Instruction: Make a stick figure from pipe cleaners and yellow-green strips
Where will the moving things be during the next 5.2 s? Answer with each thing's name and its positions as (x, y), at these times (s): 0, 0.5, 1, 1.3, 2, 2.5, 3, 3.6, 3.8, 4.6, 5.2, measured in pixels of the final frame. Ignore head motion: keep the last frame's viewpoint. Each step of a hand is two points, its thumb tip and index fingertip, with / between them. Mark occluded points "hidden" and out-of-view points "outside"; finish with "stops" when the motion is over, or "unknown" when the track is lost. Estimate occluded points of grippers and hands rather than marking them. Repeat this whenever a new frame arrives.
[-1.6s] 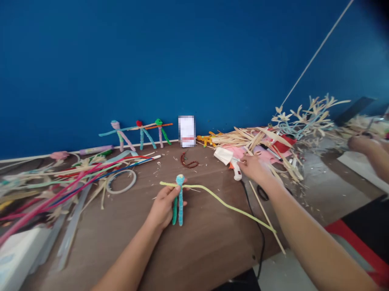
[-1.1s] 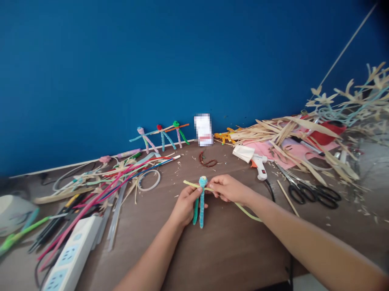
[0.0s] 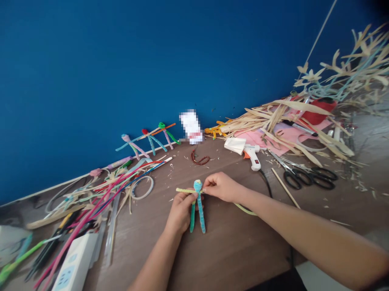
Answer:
blue-green pipe cleaner figure with yellow-green strip arms: (198, 199) (198, 199) (198, 199) (197, 200) (197, 200) (195, 201) (188, 198) (178, 193) (182, 193) stops
left hand: (199, 192)/(200, 193) (200, 190)/(203, 194) (201, 190)/(202, 194) (201, 192)/(201, 196) (198, 194)/(198, 201) (198, 194)/(197, 200) (190, 189)/(188, 195) (181, 186)/(179, 190) (183, 187)/(181, 189) stops
right hand: (203, 190)/(203, 193) (203, 189)/(204, 194) (203, 192)/(204, 196) (205, 194)/(205, 196) (204, 193)/(203, 194) (201, 197)/(199, 198) (201, 203)/(191, 191) (214, 173)/(212, 176) (266, 116)/(256, 121) unknown

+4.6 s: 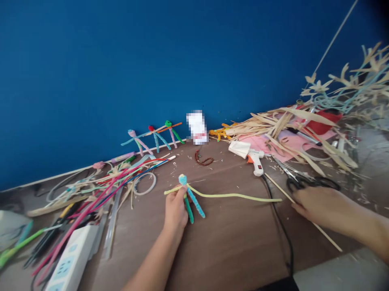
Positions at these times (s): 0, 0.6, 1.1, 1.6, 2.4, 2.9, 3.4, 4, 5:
blue-green pipe cleaner figure with yellow-green strip arms: (186, 192) (187, 191) (192, 193) (195, 196) (197, 197) (198, 197) (195, 199) (193, 202) (190, 196)
left hand: (188, 185)/(186, 189) (189, 185)/(188, 188) (189, 186)/(189, 189) (196, 190)/(196, 191) (198, 191)/(197, 192) (198, 192)/(198, 190) (196, 191)/(199, 191) (196, 193)/(196, 198) (191, 186)/(191, 191)

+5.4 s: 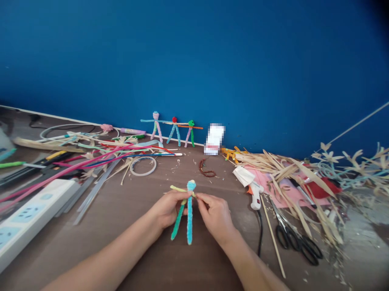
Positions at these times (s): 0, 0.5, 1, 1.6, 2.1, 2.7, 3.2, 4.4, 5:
right hand: (200, 200)/(192, 196) (202, 196)/(199, 199) (198, 202)/(190, 196) (202, 192)/(201, 197) (199, 202)/(192, 200) (199, 200)/(193, 197) (206, 192)/(202, 188) (197, 204)/(190, 203) (201, 196)/(196, 195)

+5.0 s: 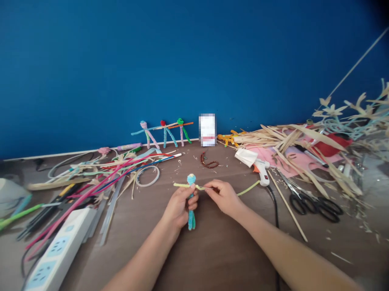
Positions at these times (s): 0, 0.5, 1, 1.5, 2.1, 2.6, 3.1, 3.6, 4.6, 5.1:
blue-green pipe cleaner figure with yellow-green strip arms: (191, 194) (185, 190) (196, 192) (196, 195) (197, 196) (197, 195) (200, 192) (199, 191) (197, 193) (197, 194)
left hand: (196, 185)/(195, 192) (190, 180)/(190, 183) (199, 185)/(200, 187) (202, 186)/(201, 189) (203, 188)/(202, 191) (202, 187)/(202, 189) (206, 189)/(206, 190) stops

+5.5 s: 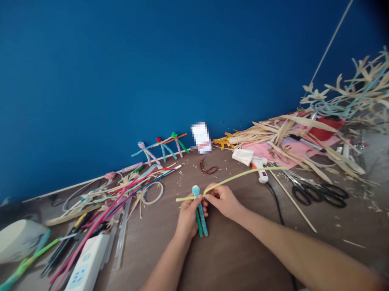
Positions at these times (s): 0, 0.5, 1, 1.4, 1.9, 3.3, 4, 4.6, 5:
blue-green pipe cleaner figure with yellow-green strip arms: (198, 204) (198, 204) (196, 207) (192, 204) (189, 204) (196, 208) (188, 203) (192, 204) (194, 206)
left hand: (203, 194)/(204, 199) (203, 195)/(204, 200) (200, 195)/(202, 201) (196, 193)/(198, 197) (191, 192)/(194, 195) (203, 200)/(204, 202) (191, 192)/(195, 197) (195, 194)/(200, 196) (200, 196)/(201, 197)
right hand: (205, 196)/(205, 198) (205, 197)/(204, 198) (205, 200)/(200, 205) (205, 197)/(199, 197) (204, 201)/(197, 198) (209, 193)/(207, 194) (205, 203)/(200, 206) (207, 194)/(208, 198) (208, 193)/(207, 195)

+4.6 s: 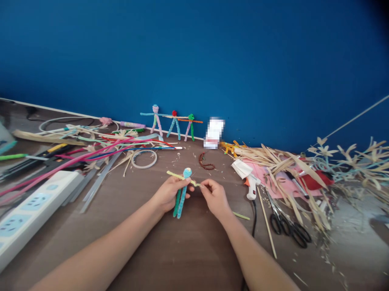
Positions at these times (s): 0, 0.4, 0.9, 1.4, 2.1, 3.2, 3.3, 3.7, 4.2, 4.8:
blue-green pipe cleaner figure with yellow-green strip arms: (184, 187) (186, 190) (182, 184) (186, 191) (183, 187) (186, 188) (189, 188) (193, 186) (196, 190) (196, 192)
left hand: (193, 179)/(195, 183) (196, 183)/(195, 185) (190, 177)/(191, 180) (195, 184)/(195, 187) (191, 178)/(193, 182) (196, 182)/(194, 185) (195, 179)/(195, 183) (200, 188)/(200, 187) (201, 187)/(197, 199) (202, 190)/(198, 203)
right hand: (201, 185)/(200, 189) (206, 184)/(202, 186) (199, 189)/(195, 190) (205, 183)/(204, 184) (198, 188)/(196, 190) (201, 188)/(198, 187) (203, 187)/(199, 185) (208, 183)/(205, 182) (203, 185)/(202, 190) (203, 188)/(204, 190)

